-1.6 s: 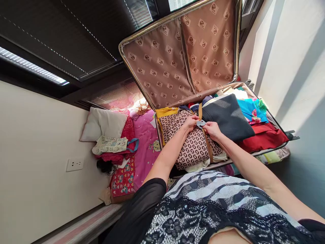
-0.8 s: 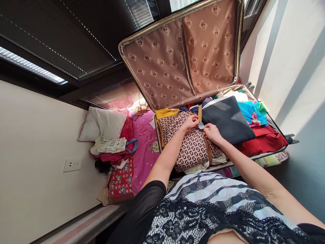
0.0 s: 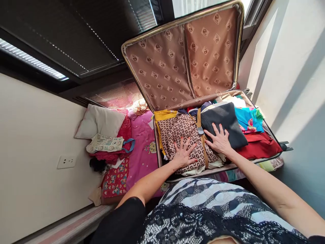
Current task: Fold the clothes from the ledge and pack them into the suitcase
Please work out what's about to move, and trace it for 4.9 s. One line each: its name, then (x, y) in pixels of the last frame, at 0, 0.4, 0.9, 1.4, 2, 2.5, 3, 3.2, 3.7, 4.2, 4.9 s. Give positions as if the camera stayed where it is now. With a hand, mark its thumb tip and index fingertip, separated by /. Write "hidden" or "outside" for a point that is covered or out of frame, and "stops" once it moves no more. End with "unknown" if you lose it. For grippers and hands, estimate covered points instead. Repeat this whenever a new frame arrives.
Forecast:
black suitcase lid with brown lining: (186, 58) (186, 58) (186, 58) (186, 58) (186, 58) (191, 57) (196, 57) (199, 74) (219, 155) (213, 155) (219, 160)
left hand: (196, 162)/(195, 145) (188, 157)/(181, 143) (184, 153)/(176, 141) (172, 123)/(166, 117) (190, 142)/(184, 128) (193, 150)/(187, 134) (192, 148)/(187, 133) (191, 146)/(187, 132) (142, 169)/(149, 166) (163, 167)/(154, 159) unknown
right hand: (205, 141)/(204, 132) (218, 136)/(217, 126) (218, 136)/(216, 128) (213, 130)/(209, 123) (210, 99)/(209, 88) unknown

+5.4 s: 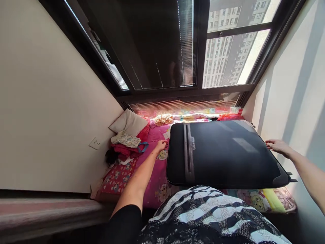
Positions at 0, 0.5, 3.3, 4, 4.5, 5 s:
black suitcase lid with brown lining: (222, 153) (220, 149) (231, 111) (210, 91) (207, 93) (207, 93)

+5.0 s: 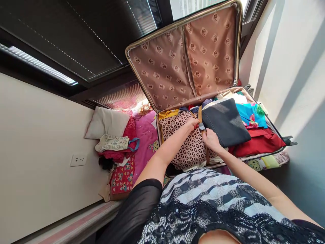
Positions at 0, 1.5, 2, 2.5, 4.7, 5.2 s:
tan luggage strap with gray buckle: (202, 126) (223, 156) hidden hidden hidden hidden
pink and brown patterned garment: (187, 144) (187, 144) (187, 144) (186, 139) (133, 161) (150, 164)
left hand: (201, 123)/(199, 122) (196, 94)/(195, 97) (174, 133)/(173, 130) (178, 153)/(166, 147) unknown
right hand: (204, 133)/(204, 132) (226, 165)/(221, 166) (232, 142)/(229, 142) (198, 163)/(187, 154) (128, 177)/(125, 175) unknown

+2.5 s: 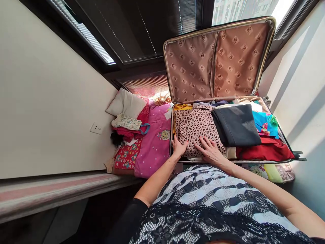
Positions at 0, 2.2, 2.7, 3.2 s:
pink and brown patterned garment: (197, 131) (146, 139) (155, 150) (131, 155)
right hand: (203, 156)/(194, 145) (138, 151)/(135, 149) unknown

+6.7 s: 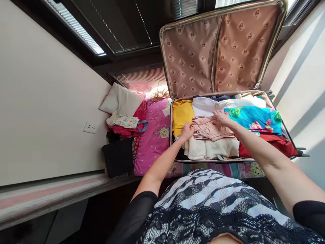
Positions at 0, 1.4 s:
peach garment with striped trim: (209, 128) (247, 126)
turquoise floral garment: (254, 120) (246, 108)
right hand: (214, 123)/(212, 115) (252, 105)/(255, 104)

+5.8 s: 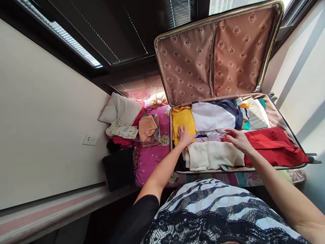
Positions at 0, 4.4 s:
yellow folded garment: (183, 123) (146, 126)
left hand: (195, 133)/(186, 124) (144, 136)/(139, 131)
right hand: (225, 135)/(223, 131) (204, 133)/(204, 131)

